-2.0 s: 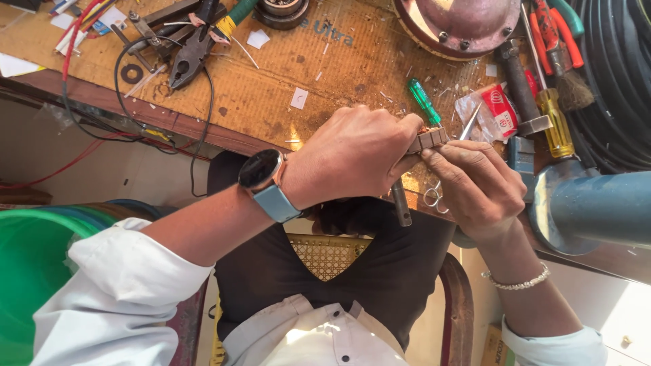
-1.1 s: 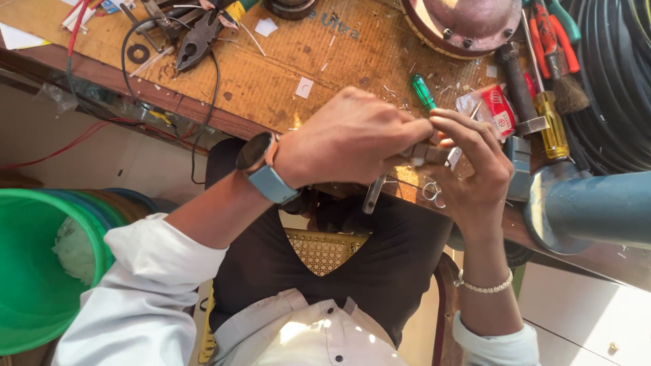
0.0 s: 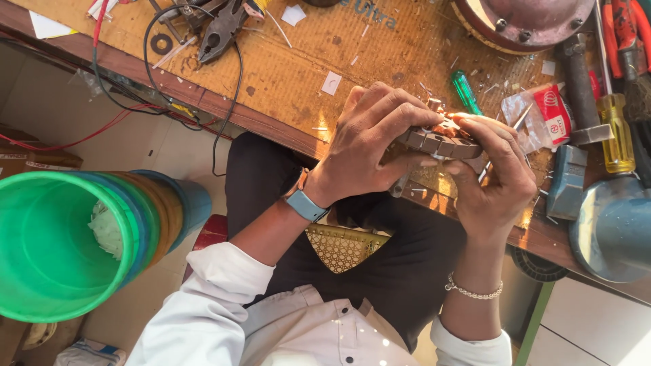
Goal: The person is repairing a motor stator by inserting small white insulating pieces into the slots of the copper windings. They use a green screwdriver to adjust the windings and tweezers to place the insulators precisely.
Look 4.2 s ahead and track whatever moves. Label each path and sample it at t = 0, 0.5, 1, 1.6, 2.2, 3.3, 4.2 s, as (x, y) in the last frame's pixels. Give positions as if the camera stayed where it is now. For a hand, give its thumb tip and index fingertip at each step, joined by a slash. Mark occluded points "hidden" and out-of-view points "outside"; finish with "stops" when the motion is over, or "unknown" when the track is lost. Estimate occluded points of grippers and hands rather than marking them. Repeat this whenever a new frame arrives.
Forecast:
motor stator with copper windings and shaft: (439, 140) (443, 139) (451, 146) (451, 143) (451, 139) (459, 126) (457, 124)
small white insulating piece: (439, 157) (445, 156) (453, 162) (455, 161) (450, 160) hidden (470, 161)
left hand: (431, 160)/(437, 117) (436, 161)/(443, 118) (435, 169)/(455, 123) (453, 168)/(453, 123) (441, 163)/(449, 121) (448, 158)/(460, 117) (432, 150)/(449, 119)
right hand: (436, 163)/(464, 127) (446, 162)/(473, 123) (448, 157)/(482, 128) (457, 166)/(480, 127) (448, 164)/(487, 130) (474, 154)/(484, 167) (473, 157)/(487, 169)

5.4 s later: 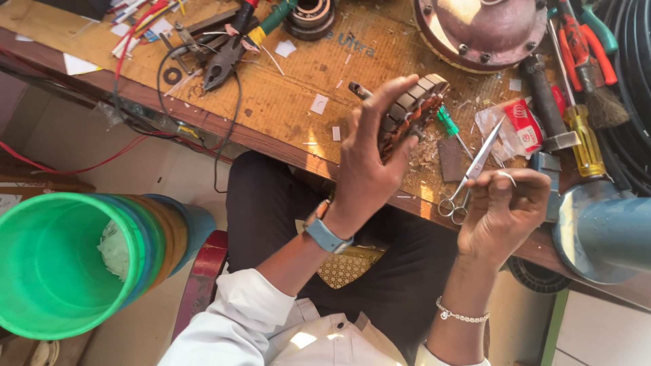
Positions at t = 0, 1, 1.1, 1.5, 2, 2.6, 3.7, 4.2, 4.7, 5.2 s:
motor stator with copper windings and shaft: (411, 114) (429, 142) (429, 142) (433, 144) (433, 146) (432, 149) (444, 148) (442, 155) (440, 165) (418, 137)
small white insulating piece: (506, 177) (428, 180) (428, 178) (434, 177) (437, 194) (478, 182) (468, 145) stops
left hand: (418, 142)/(400, 88) (421, 156)/(435, 121) (422, 156)/(438, 123) (414, 161)/(439, 127) (413, 157)/(441, 131) (423, 163)/(445, 137) (422, 168)/(443, 139) (394, 169)/(438, 154) (391, 179)/(442, 169) (416, 164)/(393, 88)
right hand: (501, 178)/(511, 178) (433, 167)/(445, 172) (432, 167)/(444, 171) (438, 166)/(452, 168) (439, 179)/(453, 184) (498, 169)/(516, 174) (456, 177)/(476, 159) (451, 179)/(474, 161) (449, 184)/(467, 170) (416, 175)/(444, 158)

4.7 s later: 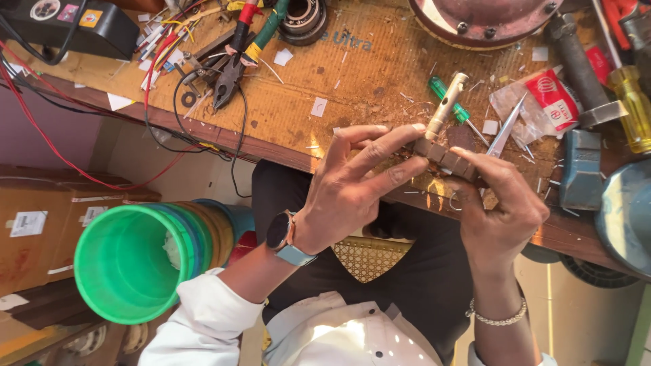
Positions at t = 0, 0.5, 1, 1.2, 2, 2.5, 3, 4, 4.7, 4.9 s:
motor stator with copper windings and shaft: (431, 155) (398, 128) (395, 138) (401, 139) (415, 147) (408, 140) (389, 124) (397, 142) (401, 138) (405, 135)
left hand: (380, 173)/(423, 160) (393, 157)/(352, 85) (387, 185)/(394, 120) (396, 187)/(410, 122) (395, 180)/(426, 134) (402, 164)/(401, 85) (378, 133)/(399, 97) (389, 158)/(399, 119) (393, 149)/(402, 117) (397, 149)/(403, 116)
right hand: (452, 173)/(465, 157) (414, 167)/(435, 147) (425, 173)/(429, 156) (414, 180)/(419, 153) (421, 183)/(432, 164) (392, 196)/(424, 155) (399, 141)/(414, 106) (422, 149)/(414, 156) (557, 139)/(544, 131) (517, 133)/(514, 117)

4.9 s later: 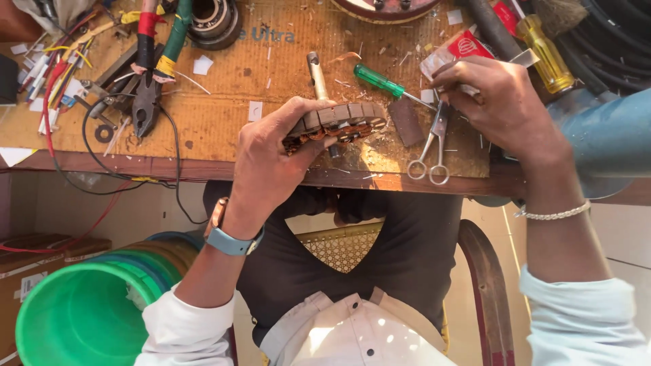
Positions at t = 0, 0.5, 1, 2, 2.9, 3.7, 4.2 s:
motor stator with copper windings and shaft: (336, 122) (339, 129) (340, 126) (339, 131) (343, 133) (344, 139) (353, 142)
small white insulating piece: hidden hidden (500, 40) (398, 138) (360, 143) (360, 149) (372, 153)
left hand: (332, 137)/(328, 103) (339, 143)/(338, 106) (339, 139)/(339, 101) (339, 147)/(339, 110) (346, 150)/(344, 116) (339, 155)/(343, 123) (352, 160)/(354, 124)
right hand: (443, 93)/(436, 79) (444, 100)/(423, 84) (513, 35)/(508, 28) (404, 138)/(412, 127) (380, 145)/(358, 138) (365, 147)/(362, 137) (383, 165)/(368, 150)

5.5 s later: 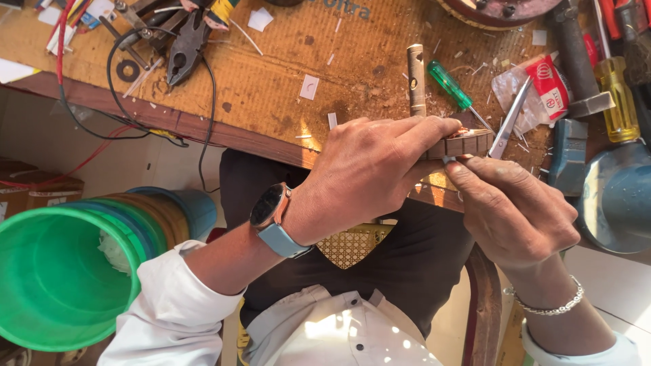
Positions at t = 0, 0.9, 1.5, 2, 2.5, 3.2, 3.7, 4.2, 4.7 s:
motor stator with copper windings and shaft: (444, 144) (437, 175) (427, 169) (423, 175) (425, 172) (425, 169) (414, 176) (414, 173) (420, 160)
small white insulating piece: (450, 160) (436, 191) (436, 186) hidden hidden hidden hidden hidden hidden
left hand: (439, 167)/(451, 127) (419, 196)/(455, 148) (429, 184)/(424, 146) (424, 200)/(418, 158) (429, 199)/(420, 160) (415, 195)/(416, 170) (414, 211)/(407, 182) (412, 206)/(404, 181) (415, 184)/(414, 153)
right hand: (466, 171)/(458, 160) (442, 188)/(469, 142) (434, 194)/(464, 155) (435, 202)/(453, 164) (433, 192)/(459, 153) (437, 188)/(466, 152) (419, 195)/(441, 175) (421, 192)/(446, 173) (428, 157)/(453, 125)

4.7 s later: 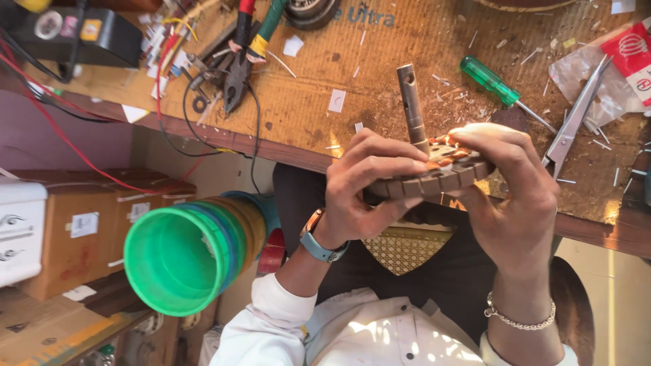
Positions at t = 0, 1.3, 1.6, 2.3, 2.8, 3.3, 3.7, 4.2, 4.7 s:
motor stator with copper windings and shaft: (427, 173) (436, 162) (443, 139) (443, 130) (429, 139) (440, 142) (450, 156) (440, 146) (449, 129)
green-handled screwdriver: (503, 90) (503, 90) (503, 90) (503, 90) (503, 90) (503, 90) (499, 84) (539, 64) outside
left hand: (421, 199)/(414, 167) (436, 186)/(417, 152) (444, 156)/(428, 122) (444, 148)/(439, 108) (434, 152)/(427, 111) (441, 168)/(438, 124) (447, 171)/(444, 135) (451, 172)/(454, 122) (443, 154)/(443, 111)
right hand: (443, 169)/(463, 135) (436, 170)/(476, 125) (448, 177)/(504, 148) (484, 165)/(470, 137) (472, 179)/(477, 148) (562, 163)/(535, 144) (555, 121)/(530, 95) (546, 100)/(542, 32) outside

